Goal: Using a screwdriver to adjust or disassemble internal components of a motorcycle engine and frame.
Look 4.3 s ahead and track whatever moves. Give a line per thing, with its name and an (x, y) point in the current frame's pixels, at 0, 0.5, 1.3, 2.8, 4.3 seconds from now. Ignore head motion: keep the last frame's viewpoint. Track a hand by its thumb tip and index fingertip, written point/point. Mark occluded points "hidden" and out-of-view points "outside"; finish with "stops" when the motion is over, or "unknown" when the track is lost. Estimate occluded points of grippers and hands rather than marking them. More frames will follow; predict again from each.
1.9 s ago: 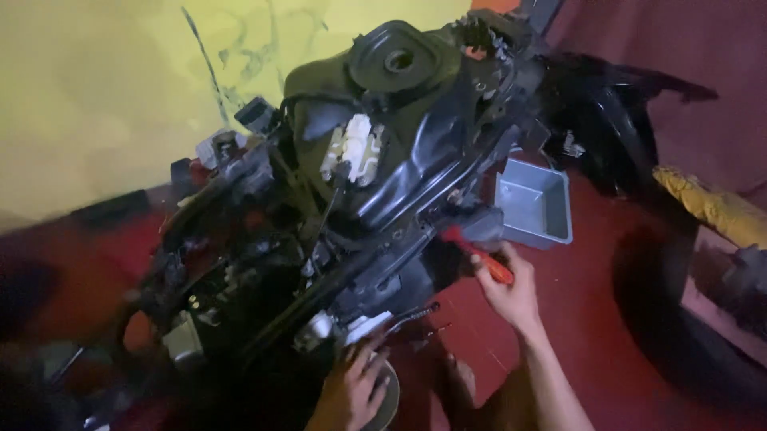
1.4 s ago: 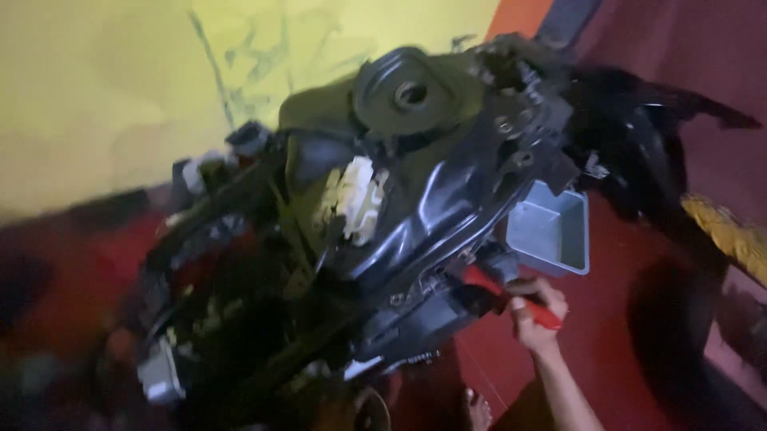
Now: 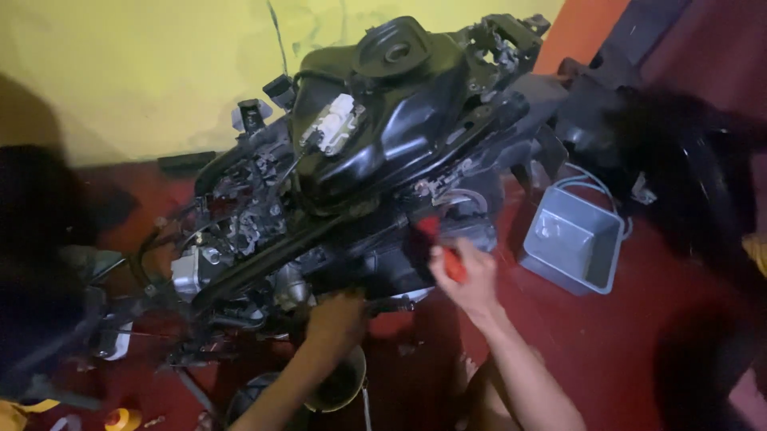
red-handled brush: (439, 244) (473, 241) (469, 236) (440, 232) (434, 235)
left hand: (357, 316)/(355, 314) (431, 237)/(422, 236) (424, 212)/(429, 217) (438, 210)/(423, 209) (425, 210)/(421, 209)
right hand: (439, 252)/(444, 247) (478, 252)/(479, 251) (471, 240)/(474, 239) (439, 243)/(442, 239) (433, 250)/(435, 243)

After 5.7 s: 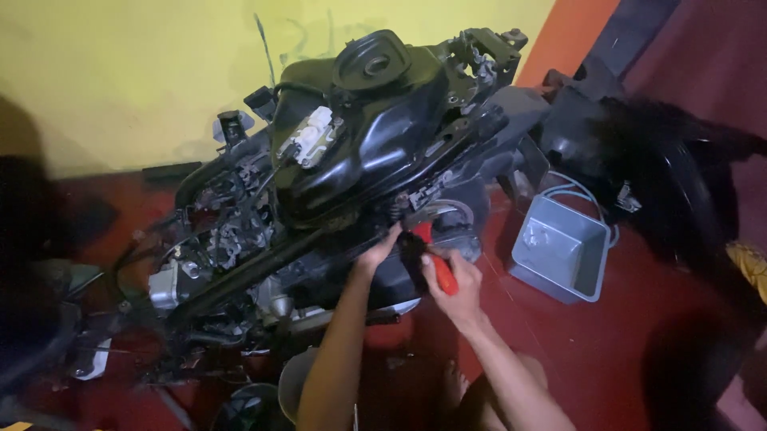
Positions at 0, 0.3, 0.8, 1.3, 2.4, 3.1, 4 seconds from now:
red-handled brush: (430, 249) (417, 253) (429, 251) (438, 252) (449, 248) (426, 257) (447, 245)
left hand: (407, 218)/(391, 215) (400, 231)/(392, 231) (404, 223)/(392, 224) (420, 213)/(407, 214) (421, 207)/(400, 205) (407, 212)/(402, 208) (412, 213)/(394, 217)
right hand: (421, 258)/(426, 254) (412, 265)/(416, 259) (429, 256)/(429, 256) (437, 260)/(436, 258) (448, 252)/(444, 252) (429, 258)/(426, 261) (447, 249)/(443, 253)

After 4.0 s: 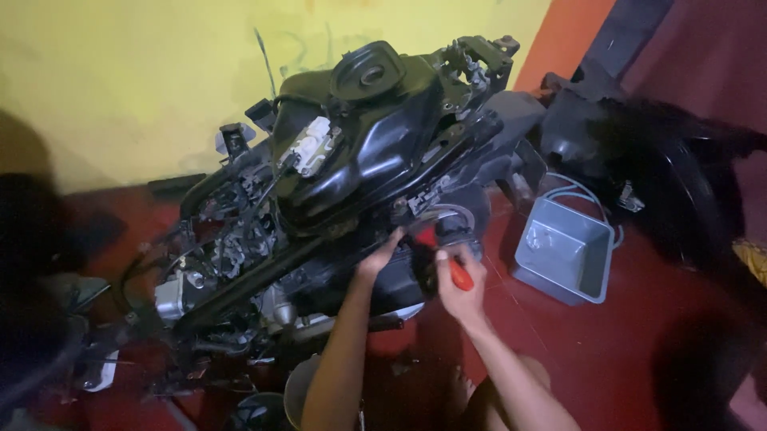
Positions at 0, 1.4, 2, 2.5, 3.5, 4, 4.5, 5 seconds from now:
red-handled brush: (439, 251) (431, 250) (441, 251) (430, 252) (424, 257) (407, 269) (402, 272) (406, 262)
left hand: (407, 221)/(390, 225) (395, 232)/(400, 221) (405, 237)/(401, 231) (402, 234)/(402, 236) (401, 213)/(396, 213) (367, 224)/(384, 214) (373, 226)/(393, 220) (379, 234)/(390, 226)
right hand: (438, 255)/(435, 259) (434, 254)/(428, 259) (442, 253)/(436, 257) (431, 259)/(427, 260) (418, 263)/(416, 270) (406, 269)/(405, 282) (394, 276)/(393, 278) (400, 271)/(398, 267)

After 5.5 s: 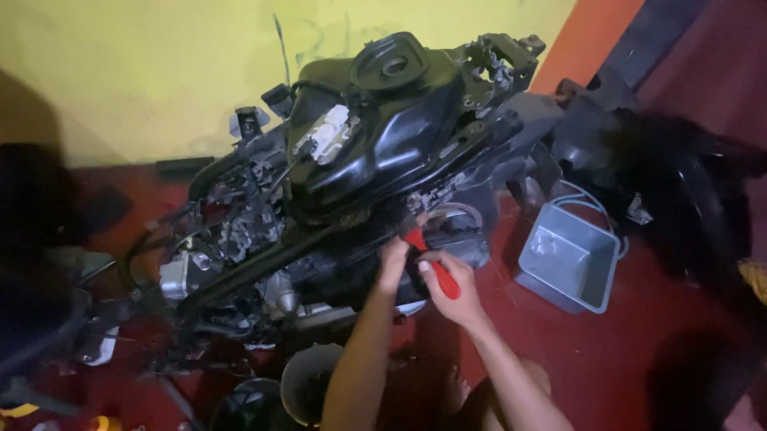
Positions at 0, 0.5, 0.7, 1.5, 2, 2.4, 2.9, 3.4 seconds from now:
red-handled brush: (427, 254) (437, 249) (434, 242) (455, 248) (435, 239) (434, 245) (435, 246) (426, 257)
left hand: (426, 229)/(416, 226) (416, 219)/(414, 222) (420, 224)/(414, 228) (399, 233)/(393, 236) (405, 235)/(401, 239) (420, 231)/(416, 235) (423, 216)/(419, 227) (437, 216)/(418, 223)
right hand: (423, 263)/(419, 261) (432, 259)/(432, 256) (430, 253)/(428, 252) (448, 256)/(441, 258) (434, 250)/(428, 256) (435, 250)/(428, 260) (432, 250)/(424, 257) (429, 256)/(422, 266)

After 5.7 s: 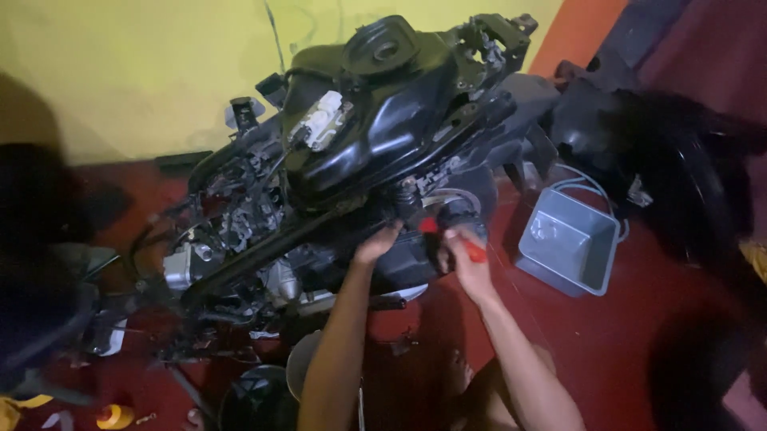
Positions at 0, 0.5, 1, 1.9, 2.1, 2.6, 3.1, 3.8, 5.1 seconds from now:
red-handled brush: (446, 235) (457, 223) (438, 234) (449, 225) (431, 237) (450, 227) (484, 220) (488, 235) (429, 206)
left hand: (407, 218)/(403, 212) (392, 205)/(404, 202) (407, 215)/(401, 219) (405, 214)/(400, 217) (403, 214)/(398, 216) (398, 213)/(393, 215) (389, 219)/(385, 221) (383, 265)/(392, 242) (308, 256)/(293, 232)
right hand: (447, 231)/(441, 243) (456, 225)/(450, 230) (442, 228)/(438, 242) (448, 227)/(445, 231) (430, 233)/(427, 248) (450, 225)/(445, 238) (479, 209)/(470, 226) (480, 236)/(472, 241) (408, 200)/(423, 194)

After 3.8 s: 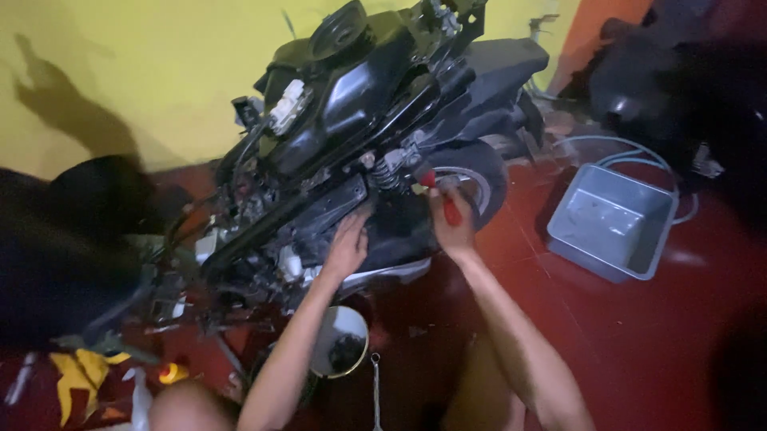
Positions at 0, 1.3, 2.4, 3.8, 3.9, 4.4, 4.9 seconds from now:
red-handled brush: (437, 193) (375, 171) (375, 173) (377, 183) (380, 185) (372, 176) (378, 181)
left hand: (361, 236)/(369, 215) (288, 229)/(276, 211) stops
right hand: (428, 194)/(425, 201) (359, 169)/(368, 161) (369, 161)/(372, 163) (371, 171)/(374, 166) (373, 174)/(376, 167) (365, 166)/(369, 160) (368, 169)/(375, 165)

